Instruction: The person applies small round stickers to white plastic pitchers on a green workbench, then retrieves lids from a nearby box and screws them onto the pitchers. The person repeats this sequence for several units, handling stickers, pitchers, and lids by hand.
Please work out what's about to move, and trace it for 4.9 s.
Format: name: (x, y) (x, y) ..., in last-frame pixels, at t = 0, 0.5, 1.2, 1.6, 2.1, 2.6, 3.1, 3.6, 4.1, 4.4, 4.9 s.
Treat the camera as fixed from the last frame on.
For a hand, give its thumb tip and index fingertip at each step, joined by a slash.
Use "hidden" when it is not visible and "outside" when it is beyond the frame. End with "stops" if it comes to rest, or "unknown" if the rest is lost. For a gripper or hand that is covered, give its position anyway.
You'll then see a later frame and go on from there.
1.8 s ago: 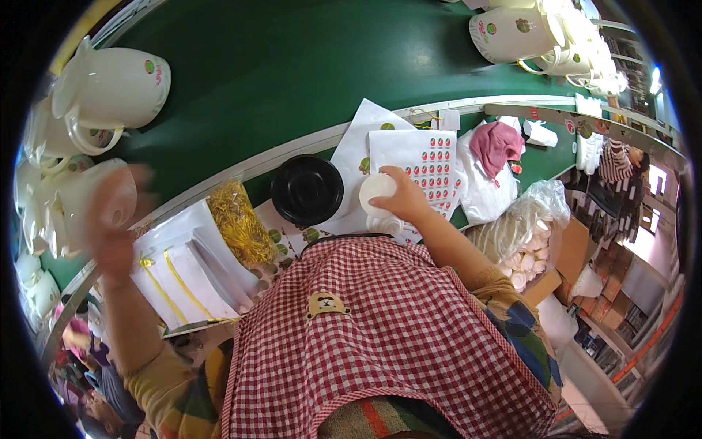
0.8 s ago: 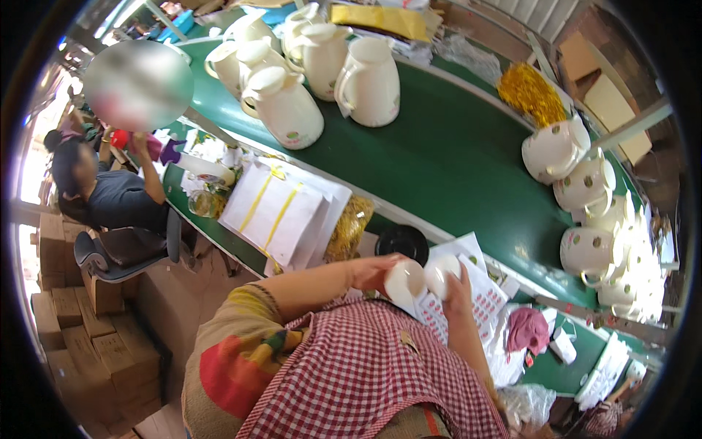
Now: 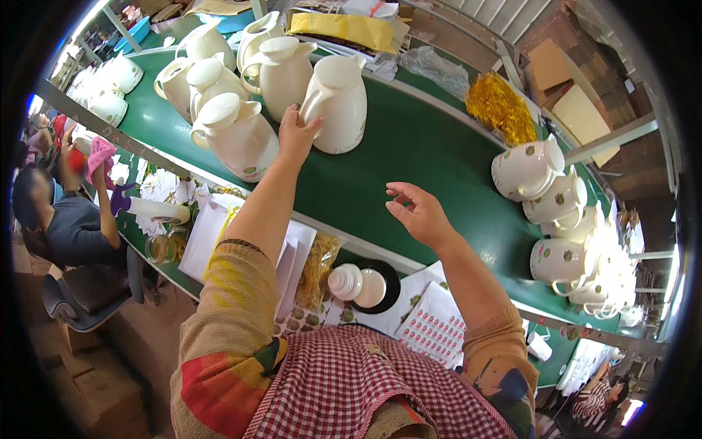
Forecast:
white plastic pitcher: (336, 104) (406, 192) (424, 204) (423, 202) stops
left hand: (322, 121)/(310, 111) (397, 203)/(385, 201) (421, 220)/(422, 208) (422, 215)/(421, 207) (420, 216)/(414, 208) (424, 219)/(412, 213) (424, 220)/(415, 211) (421, 219)/(413, 210) stops
right hand: (388, 206)/(389, 188) (429, 197)/(447, 147) (467, 229)/(469, 177) (468, 227)/(455, 183) (460, 219)/(470, 172) (463, 221)/(466, 168) (459, 218)/(461, 166) (458, 207)/(481, 191) (477, 182)/(476, 163) (456, 211)/(455, 160) (462, 213)/(439, 172)

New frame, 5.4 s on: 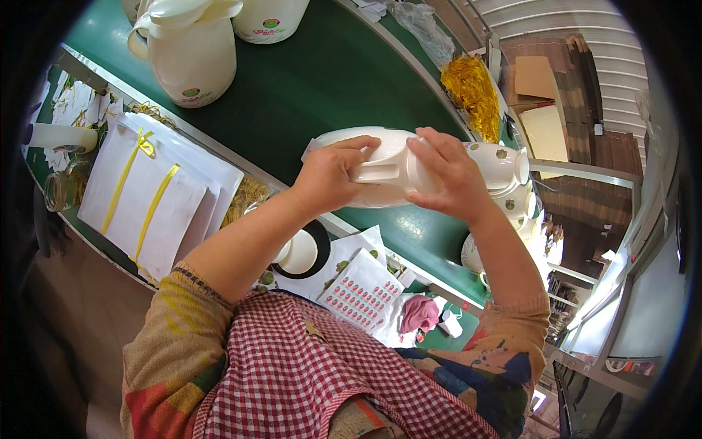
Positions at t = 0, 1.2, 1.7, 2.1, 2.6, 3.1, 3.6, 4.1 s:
white plastic pitcher: (375, 167) (363, 167) (364, 178) (380, 188) (386, 190) (413, 194) (440, 205) (428, 211)
white plastic pitcher: (192, 53) (192, 53) (192, 53) (192, 53) (192, 53) (192, 53) (212, 62) (352, 176)
left hand: (364, 188)/(368, 168) (357, 177)/(357, 157) (375, 184)/(360, 161) (390, 197)/(382, 193) (376, 201)/(363, 206) (236, 98)/(222, 63) (174, 63)/(182, 45) (344, 179)/(335, 163)
right hand: (415, 195)/(408, 146) (432, 157)/(447, 131) (393, 171)/(407, 134) (407, 189)/(421, 155) (398, 193)/(408, 164) (444, 191)/(461, 168) (435, 194)/(448, 170) (389, 186)/(398, 124)

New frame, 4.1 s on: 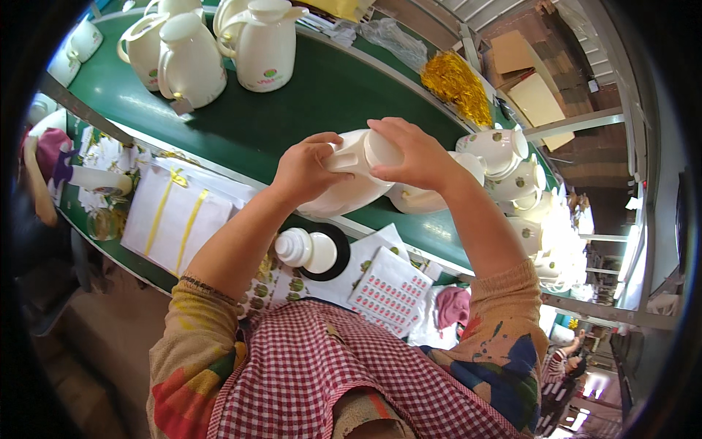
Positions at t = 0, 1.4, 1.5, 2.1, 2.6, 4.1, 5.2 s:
white plastic pitcher: (347, 173) (365, 179) (366, 179) (363, 187) (362, 187) (407, 146) (407, 146)
white plastic pitcher: (265, 46) (265, 46) (265, 46) (265, 46) (265, 46) (305, 76) (300, 136)
left hand: (342, 178)/(331, 166) (359, 184)/(348, 171) (359, 184)/(348, 171) (370, 204)/(355, 192) (360, 196)/(346, 184) (300, 97)/(291, 87) (338, 151)/(318, 144)
right hand: (376, 173)/(373, 123) (401, 159)/(402, 123) (397, 164)/(397, 123) (384, 176)/(393, 139) (382, 199)/(375, 163) (345, 80)/(359, 34) (356, 139)/(320, 108)

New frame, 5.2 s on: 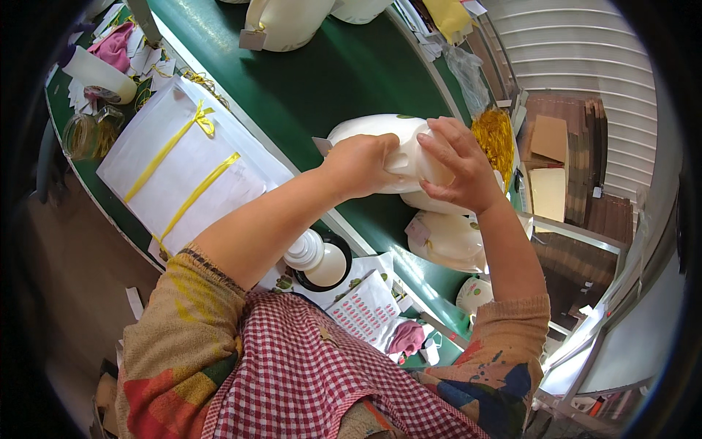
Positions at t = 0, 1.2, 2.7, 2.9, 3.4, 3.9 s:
white plastic pitcher: (386, 154) (396, 163) (451, 144) (453, 130) (495, 146) (495, 146)
white plastic pitcher: (287, 20) (287, 20) (287, 20) (287, 20) outside (369, 134)
left hand: (406, 184)/(386, 162) (405, 187)/(390, 165) (426, 146)/(406, 140) (442, 135)/(426, 127) (292, 5)/outside (355, 157)/(349, 153)
right hand: (428, 182)/(421, 137) (430, 179)/(440, 130) (471, 205)/(468, 188) (438, 230)/(433, 218) (407, 248)/(406, 237) (399, 147)/(442, 104)

